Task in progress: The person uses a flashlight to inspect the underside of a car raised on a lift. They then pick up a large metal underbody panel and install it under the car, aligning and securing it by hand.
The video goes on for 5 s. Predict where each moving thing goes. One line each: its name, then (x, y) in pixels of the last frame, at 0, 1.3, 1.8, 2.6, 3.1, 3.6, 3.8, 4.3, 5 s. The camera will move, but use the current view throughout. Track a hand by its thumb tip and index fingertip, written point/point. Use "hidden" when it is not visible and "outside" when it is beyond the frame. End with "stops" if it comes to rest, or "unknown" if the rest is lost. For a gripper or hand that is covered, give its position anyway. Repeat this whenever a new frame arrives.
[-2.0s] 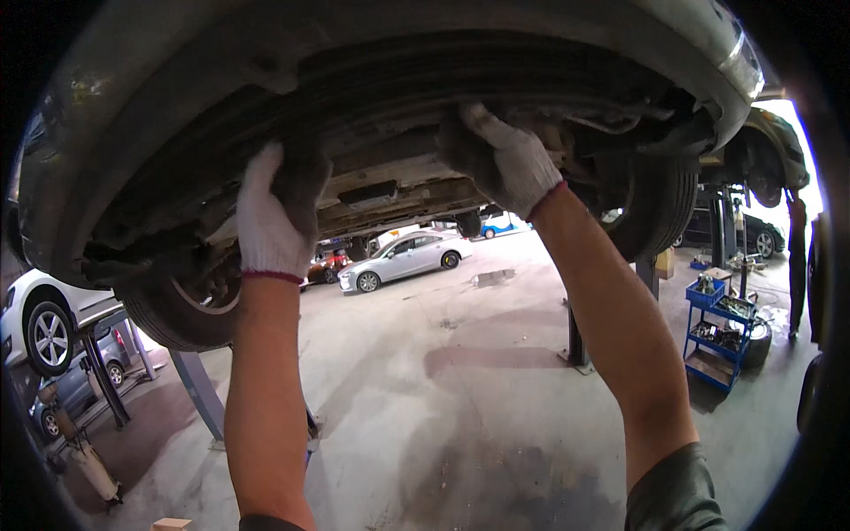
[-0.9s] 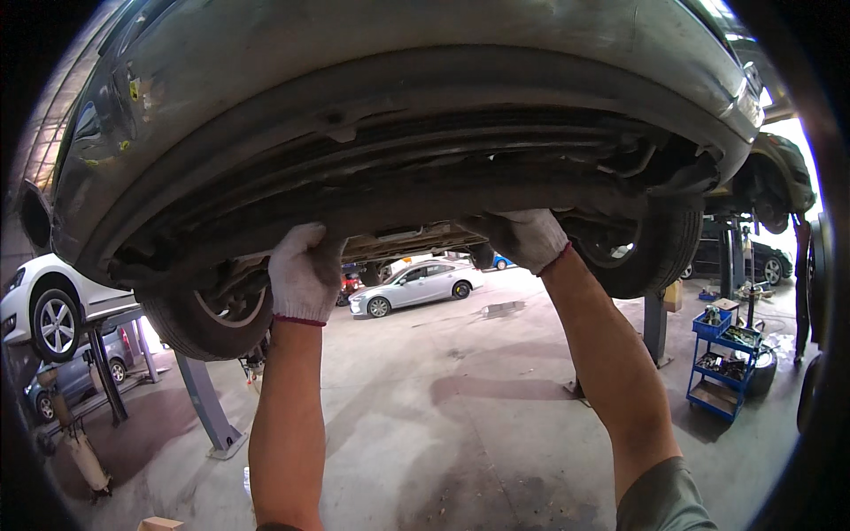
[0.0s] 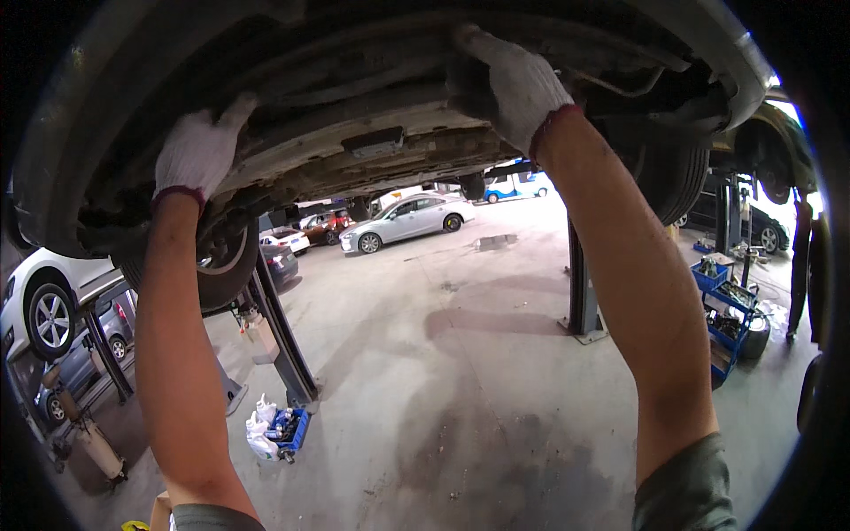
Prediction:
long dark metal underbody panel: (372, 66) (394, 46) (422, 27) (484, 23) (546, 27) (537, 29) (552, 31) (573, 32) (571, 27)
left hand: (249, 103)/(217, 120) (345, 58)/(305, 78) (404, 47)/(364, 54) (496, 45)/(439, 41) (497, 40)/(440, 47) (503, 45)/(443, 55) (547, 49)/(484, 52) (550, 44)/(495, 47) (571, 41)/(508, 46)
right hand: (469, 47)/(460, 40) (437, 35)/(446, 51) (428, 28)/(434, 44) (492, 52)/(490, 49) (603, 62)/(615, 49) (599, 53)/(611, 36) (593, 57)/(608, 43) (622, 64)/(599, 49) (610, 56)/(569, 54)

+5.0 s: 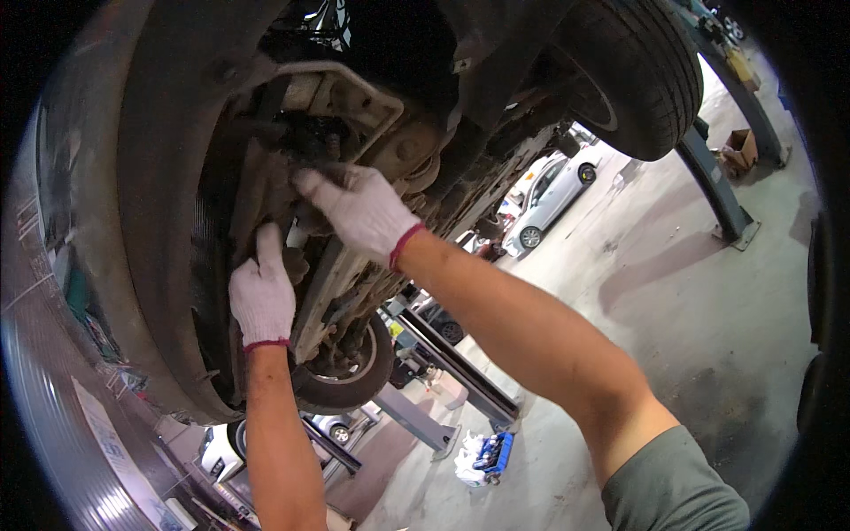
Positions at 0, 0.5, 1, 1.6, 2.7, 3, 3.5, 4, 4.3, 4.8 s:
long dark metal underbody panel: (263, 206) (238, 250) (238, 253) (233, 244) (240, 253) (244, 271) (255, 283) (257, 308) (258, 318) (261, 321)
left hand: (270, 228)/(276, 263) (244, 271)/(259, 302) (244, 268)/(254, 311) (241, 251)/(248, 298) (265, 276)/(261, 302) (260, 311)/(251, 340) (262, 319)/(270, 335) (257, 334)/(254, 346) (257, 350)/(257, 359) (263, 346)/(261, 351)
right hand: (295, 177)/(306, 192) (282, 234)/(282, 223) (277, 234)/(298, 240) (270, 246)/(287, 239) (271, 256)/(296, 237) (272, 264)/(294, 241) (263, 298)/(279, 256) (269, 283)/(270, 243) (261, 310)/(261, 252) (278, 328)/(290, 297)

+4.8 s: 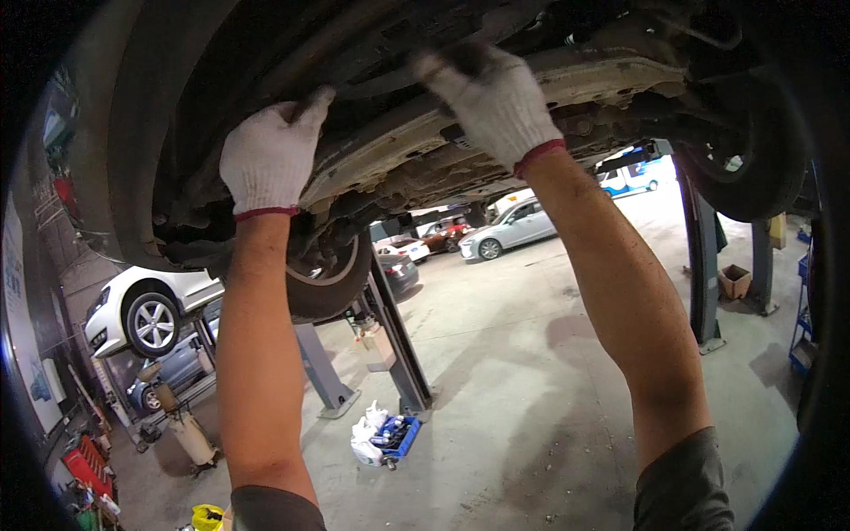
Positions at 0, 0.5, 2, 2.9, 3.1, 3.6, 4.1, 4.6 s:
long dark metal underbody panel: (372, 56) (333, 88) (288, 137) (254, 131) (249, 123) (278, 91) (324, 118) (348, 168)
left hand: (333, 97)/(299, 119) (290, 127)/(266, 155) (252, 173)/(239, 182) (237, 181)/(246, 163) (234, 178)/(250, 158) (237, 144)/(256, 123) (273, 185)/(284, 161) (315, 204)/(316, 177)
right hand: (415, 72)/(444, 61) (346, 85)/(386, 69) (331, 104)/(359, 92) (268, 101)/(307, 86) (274, 92)/(299, 80) (327, 47)/(334, 57) (416, 29)/(421, 36) (405, 57)/(395, 74)

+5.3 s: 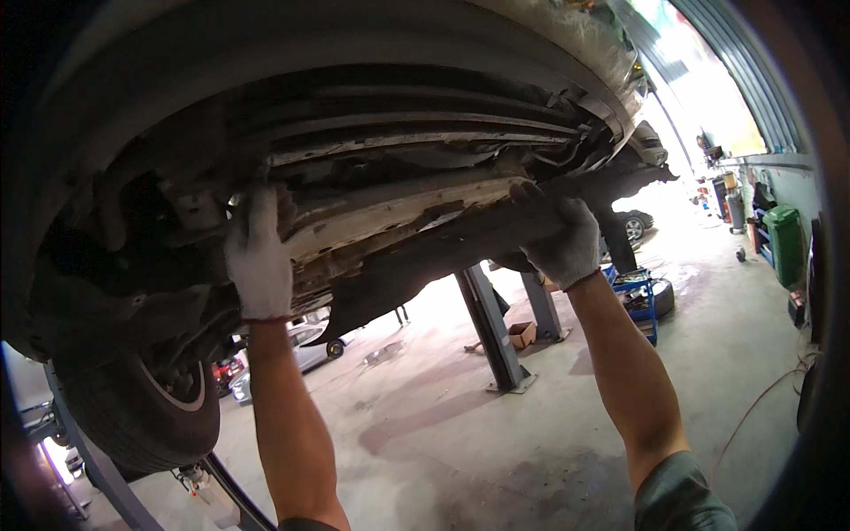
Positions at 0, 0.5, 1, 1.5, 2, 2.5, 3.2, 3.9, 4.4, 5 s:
long dark metal underbody panel: (471, 242) (446, 219) (439, 207) (422, 190) (429, 167) (436, 152) (420, 154) (421, 121) (418, 124) (404, 140)
left hand: (269, 194)/(279, 194) (322, 244)/(308, 248) (291, 247)/(289, 228) (255, 232)/(271, 210) (244, 199)/(273, 176) (246, 187)/(278, 165) (313, 142)/(294, 152) (310, 144)/(290, 181) (316, 148)/(298, 157) (298, 156)/(279, 167)
right hand: (565, 196)/(526, 183) (522, 184)/(493, 179) (515, 176)/(489, 172) (505, 160)/(486, 158) (521, 147)/(496, 144) (528, 136)/(509, 132) (501, 117)/(477, 125) (504, 104)/(489, 116) (509, 110)/(498, 120) (499, 120)/(479, 121)

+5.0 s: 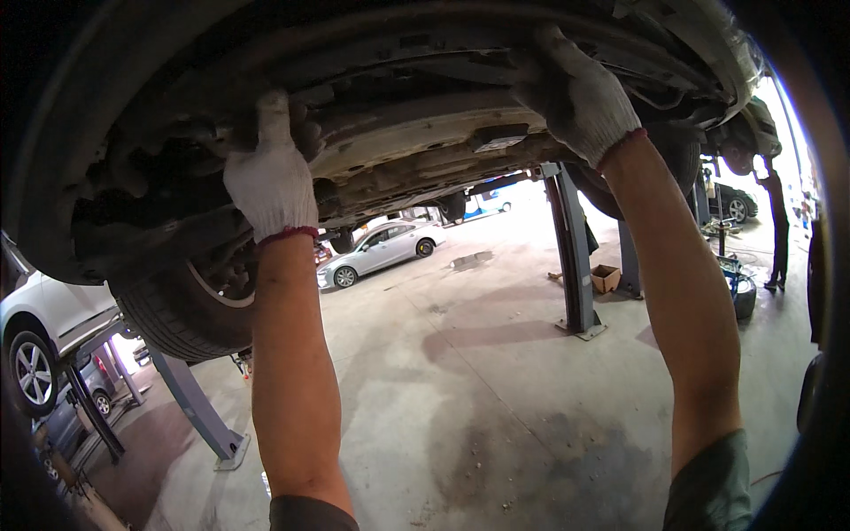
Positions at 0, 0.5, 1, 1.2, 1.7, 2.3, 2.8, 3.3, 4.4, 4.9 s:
long dark metal underbody panel: (412, 56) (406, 63) (400, 100) (383, 98) (386, 70) (392, 67) (397, 63) (400, 61) (404, 77) (422, 79)
left hand: (278, 92)/(276, 99) (292, 95)/(289, 115) (304, 143)/(276, 141) (276, 136)/(249, 142) (242, 117)/(244, 136) (249, 139)/(236, 130) (225, 141)/(217, 144) (219, 155)/(196, 124) (242, 190)/(215, 161) (238, 176)/(217, 168)
right hand: (550, 33)/(529, 34) (549, 43)/(535, 37) (549, 85)/(533, 80) (538, 67)/(512, 58) (536, 31)/(515, 33) (496, 82)/(497, 34) (507, 41)/(497, 82) (472, 39)/(480, 80) (508, 46)/(475, 50) (521, 58)/(500, 60)

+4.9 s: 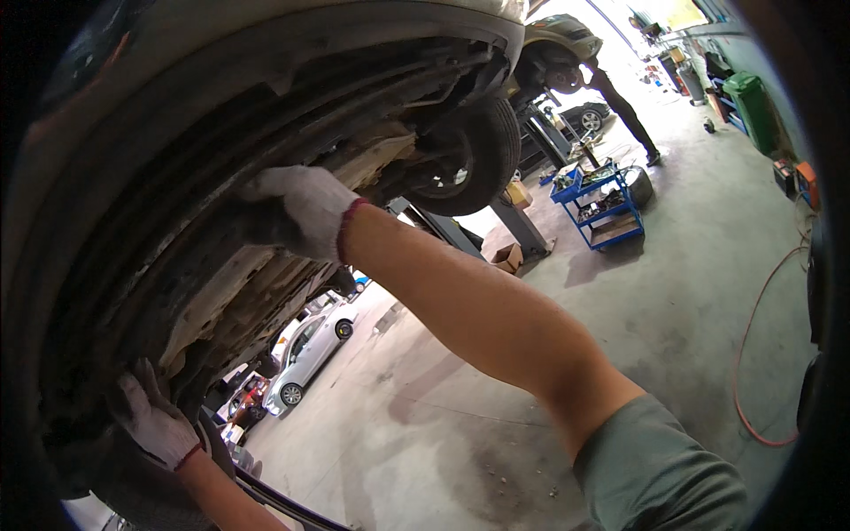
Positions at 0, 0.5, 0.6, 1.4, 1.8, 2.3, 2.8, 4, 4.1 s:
long dark metal underbody panel: (199, 239) (200, 257) (199, 265) (218, 237) (205, 213) (182, 232) (146, 212) (128, 209) (126, 205)
left hand: (128, 377)/(114, 373) (140, 386)/(119, 375) (142, 378)/(123, 365) (153, 305)/(143, 290) (151, 286)/(145, 282) (153, 275)/(144, 271) (150, 260)/(147, 257) (164, 253)/(167, 247) (171, 248)/(174, 243)
right hand: (248, 180)/(240, 188) (284, 172)/(272, 177) (295, 194)/(283, 180) (289, 166)/(287, 176) (265, 147)/(272, 140) (215, 209)/(200, 159) (197, 188)/(190, 141) (186, 224)/(175, 170) (189, 223)/(179, 169)

